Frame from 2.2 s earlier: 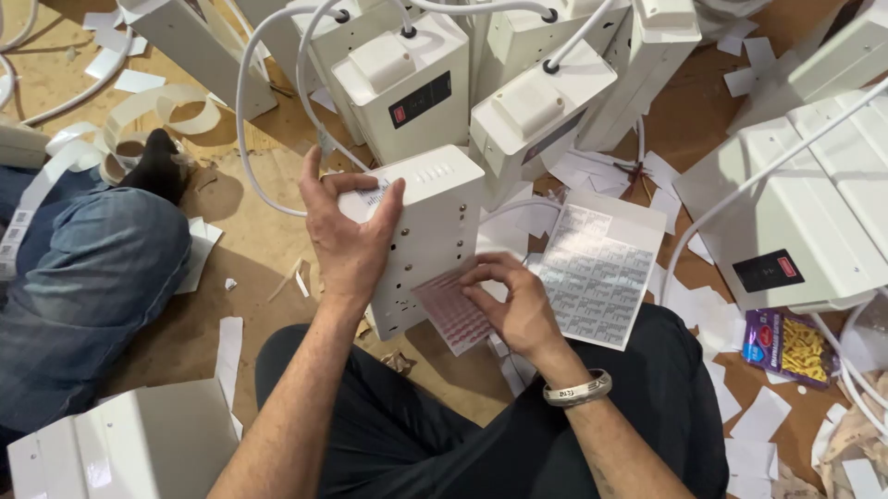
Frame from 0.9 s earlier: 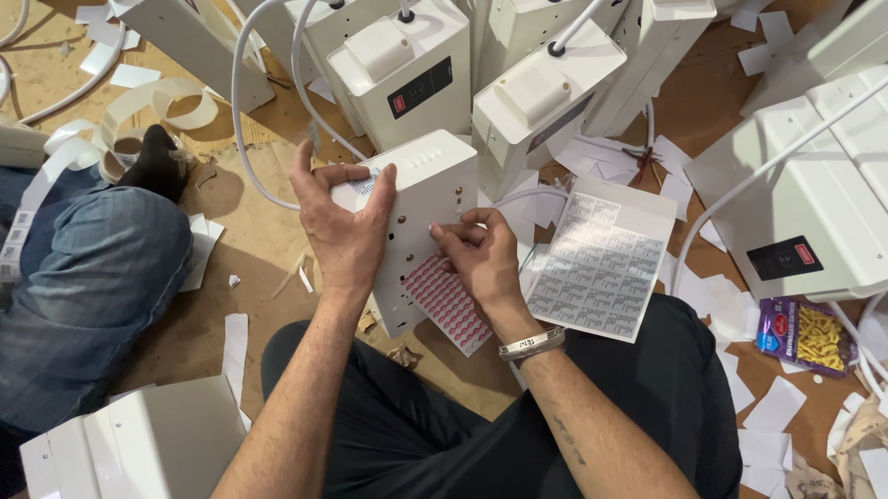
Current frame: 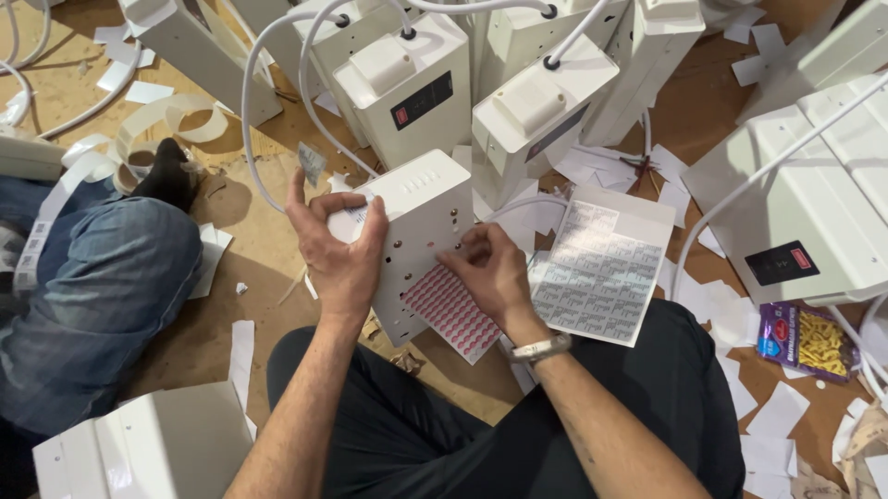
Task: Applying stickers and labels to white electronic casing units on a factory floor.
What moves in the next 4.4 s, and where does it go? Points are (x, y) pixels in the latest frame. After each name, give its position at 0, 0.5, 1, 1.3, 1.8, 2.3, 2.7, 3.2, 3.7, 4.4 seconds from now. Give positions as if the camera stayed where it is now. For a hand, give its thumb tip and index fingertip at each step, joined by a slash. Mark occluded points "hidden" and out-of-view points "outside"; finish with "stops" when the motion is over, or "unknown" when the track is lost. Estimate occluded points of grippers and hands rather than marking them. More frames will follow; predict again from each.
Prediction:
white casing unit with cable: (416, 238) (418, 238) (409, 245) (419, 246) (399, 243) (302, 245) (218, 233) (205, 234) (167, 204) (178, 242)
sheet of red round stickers: (450, 310) (450, 353) (428, 366) stops
sheet of silver printed labels: (604, 269) (604, 269) (611, 248) (574, 259) stops
small silver label: (311, 162) (309, 160) (365, 169) (367, 162) (301, 147) (137, 175) (29, 254) (51, 267) (49, 292) hidden
left hand: (377, 206)/(296, 170) (381, 207)/(300, 171) (398, 228)/(341, 172) (409, 234)/(350, 168) (386, 236)/(292, 156) (248, 218)/(130, 190) (131, 266)/(25, 265) (145, 288)/(47, 283) (136, 303)/(40, 300) (254, 302)/(185, 272)
right hand: (441, 255)/(469, 245) (465, 336)/(489, 303) (534, 301)/(560, 258) (438, 280)/(457, 165) (430, 280)/(456, 181) (352, 310)/(382, 224) (273, 282)/(294, 219) (287, 309)/(291, 217) (199, 285)/(225, 210) (335, 299)/(343, 279)

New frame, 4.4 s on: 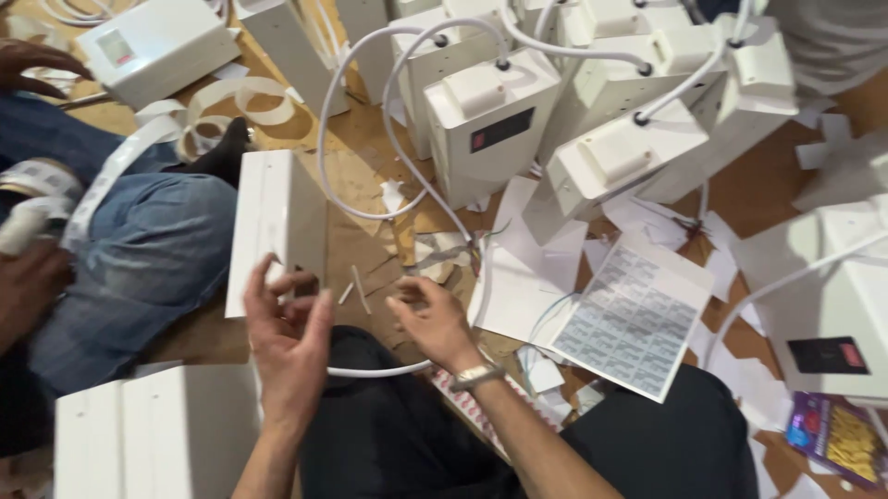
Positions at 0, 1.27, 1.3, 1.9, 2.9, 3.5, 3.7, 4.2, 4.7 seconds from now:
white casing unit with cable: hidden hidden hidden hidden outside (474, 329) (481, 343) (522, 328) (530, 331)
small silver label: hidden (150, 228) (181, 236) hidden hidden (382, 222) (386, 237) (399, 254) (411, 269)
left hand: (327, 297)/(269, 257) (169, 354)/(122, 257) (212, 359)/(144, 252) (399, 340)/(376, 292) (391, 332)/(372, 289) (329, 242)/(369, 218) (342, 254)/(381, 233) (329, 281)/(341, 286) (403, 311)/(397, 277)
right hand: (391, 305)/(399, 286) (344, 458)/(323, 436) (342, 463)/(320, 441) (530, 216)/(494, 148) (738, 153)/(755, 84) (541, 412)/(563, 338) (546, 419)/(567, 341) (557, 392)/(609, 332) (560, 366)/(585, 338)

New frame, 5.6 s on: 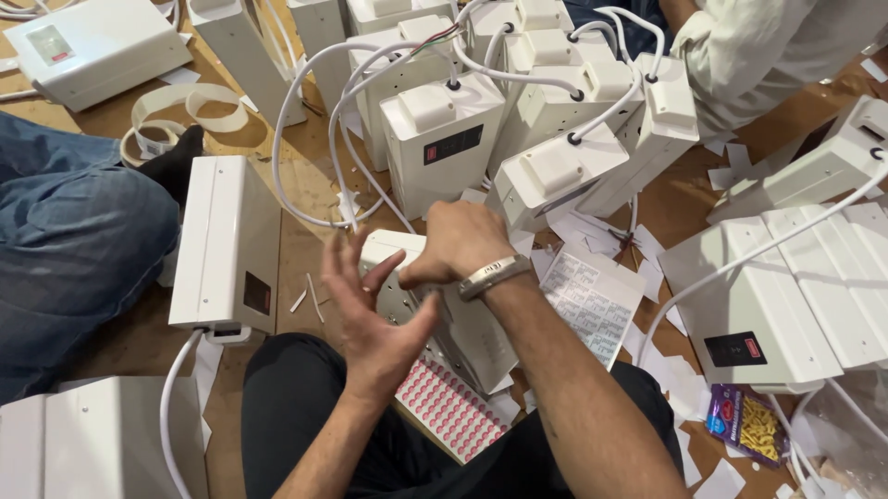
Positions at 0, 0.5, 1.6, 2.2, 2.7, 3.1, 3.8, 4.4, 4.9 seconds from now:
white casing unit with cable: (451, 316) (451, 322) (438, 315) (432, 314) (430, 314) (431, 315) (432, 313) (425, 301) (420, 299)
small silver label: (376, 243) (385, 216) (446, 304) (432, 296) (430, 294) (430, 294) (429, 293) (419, 278) (412, 276)
left hand: (428, 293)/(334, 236) (440, 299)/(369, 221) (404, 267)/(411, 248) (388, 267)/(413, 247) (385, 268)/(413, 247) (384, 267)/(412, 246) (384, 265)/(410, 244) (375, 252)/(399, 234) (371, 250)/(396, 233)
right hand: (409, 281)/(446, 250) (398, 226)/(393, 186) (462, 299)/(480, 257) (446, 291)/(474, 251) (441, 289)/(475, 249) (441, 288)/(476, 246) (436, 284)/(469, 238) (437, 279)/(473, 251) (419, 280)/(443, 253)

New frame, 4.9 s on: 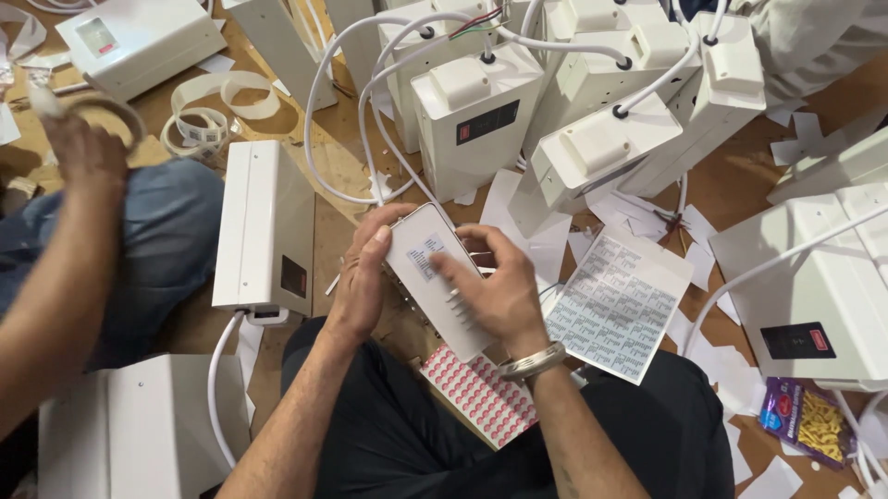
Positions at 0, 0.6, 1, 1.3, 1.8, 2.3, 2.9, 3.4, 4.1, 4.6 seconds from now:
white casing unit with cable: (436, 281) (434, 282) (440, 282) (461, 278) (452, 258) (448, 244) (539, 349) (551, 365) (529, 292) (529, 292)
sheet of red round stickers: (480, 396) (480, 396) (480, 396) (480, 396) (480, 396) (509, 396) (470, 421) (496, 397) (530, 390) (524, 394)
small silver label: (426, 258) (425, 263) (431, 258) (457, 254) (457, 235) (468, 217) hidden hidden hidden hidden
left hand: (382, 233)/(409, 215) (386, 235)/(411, 215) (384, 236)/(408, 215) (412, 234)/(431, 213) (419, 226)/(420, 205) (466, 368)/(452, 344) (425, 412)/(427, 404) (470, 346)/(467, 330) (513, 322)/(513, 304) (513, 324)/(512, 309)
right hand: (432, 262)/(458, 233) (428, 237)/(453, 235) (470, 257)/(463, 245) (492, 255)/(482, 244) (446, 298)/(489, 213) (455, 279)/(500, 199) (567, 386)/(605, 359) (604, 373)/(632, 335) (535, 323)/(520, 315) (529, 325)/(508, 318)

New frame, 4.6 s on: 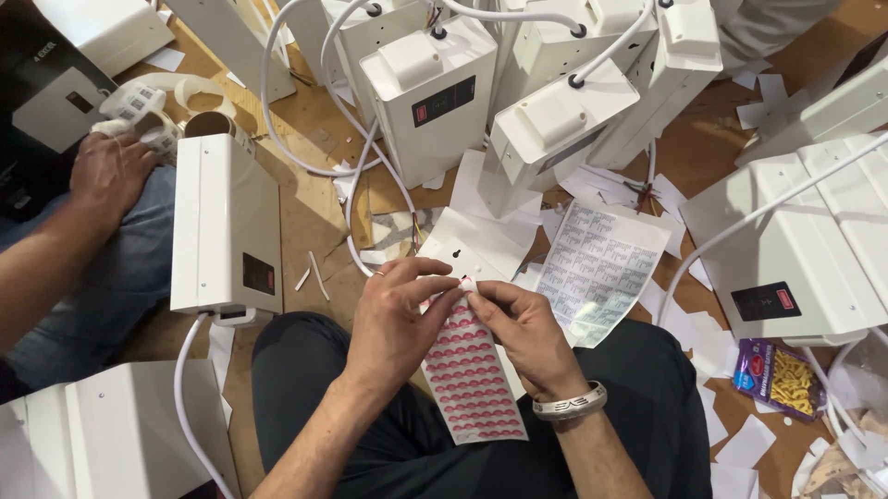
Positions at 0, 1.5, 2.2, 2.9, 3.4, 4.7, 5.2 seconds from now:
white casing unit with cable: (472, 263) (472, 263) (467, 322) (468, 335) (397, 423) (326, 465) (325, 468)
sheet of red round stickers: (469, 367) (595, 266) (471, 308) stops
left hand: (457, 297)/(455, 283) (508, 379)/(508, 373) (453, 371)/(454, 369) (450, 362)/(447, 356) (364, 436)/(363, 391) outside/(267, 447) unknown
right hand: (476, 298)/(458, 293) (561, 304)/(558, 298) (494, 311)/(511, 302) (472, 308)/(488, 284) (435, 455)/(423, 374) (366, 472)/(329, 374) (407, 441)/(360, 377)

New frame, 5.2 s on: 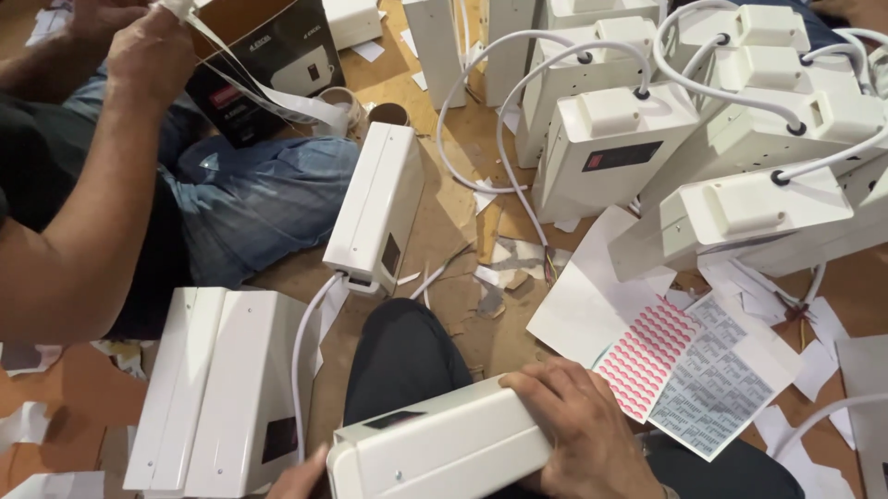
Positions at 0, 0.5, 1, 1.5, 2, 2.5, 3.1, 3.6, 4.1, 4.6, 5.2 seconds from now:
white casing unit with cable: (375, 208) (375, 208) (394, 193) (396, 167) (394, 159) (390, 157) (393, 154) (411, 151) (433, 194) stops
white casing unit with cable: (444, 444) (444, 447) (471, 418) (464, 232) (435, 208) (425, 211) stops
white casing unit with cable: (735, 219) (735, 219) (735, 219) (735, 219) (735, 219) (735, 219) (735, 219) (735, 219) (735, 219) (763, 244) (650, 315)
right hand: (530, 454)/(510, 376) (516, 452)/(502, 366) (512, 446)/(457, 376) (483, 231)/(437, 210) (436, 194)/(403, 189) (432, 203)/(408, 185) (433, 285)/(449, 241) (665, 484)/(657, 461) (657, 436)/(646, 420) (667, 431)/(651, 419) (691, 420)/(663, 400)

